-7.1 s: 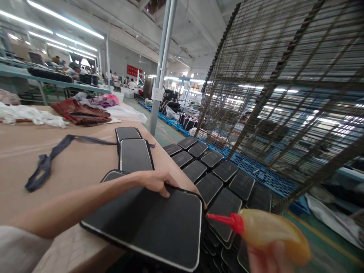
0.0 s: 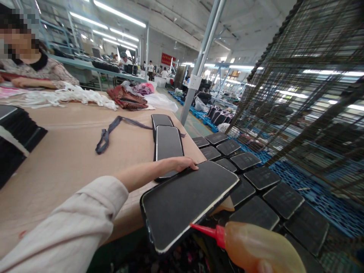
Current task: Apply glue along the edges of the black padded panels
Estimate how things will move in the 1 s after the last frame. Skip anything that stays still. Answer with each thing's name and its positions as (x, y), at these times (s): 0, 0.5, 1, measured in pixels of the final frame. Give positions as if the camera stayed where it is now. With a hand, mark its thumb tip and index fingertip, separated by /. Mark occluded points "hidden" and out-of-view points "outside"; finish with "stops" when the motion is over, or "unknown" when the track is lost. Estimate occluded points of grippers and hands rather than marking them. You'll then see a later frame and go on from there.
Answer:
left hand: (198, 171)/(200, 172) (198, 167)/(199, 168) (198, 165)/(199, 164)

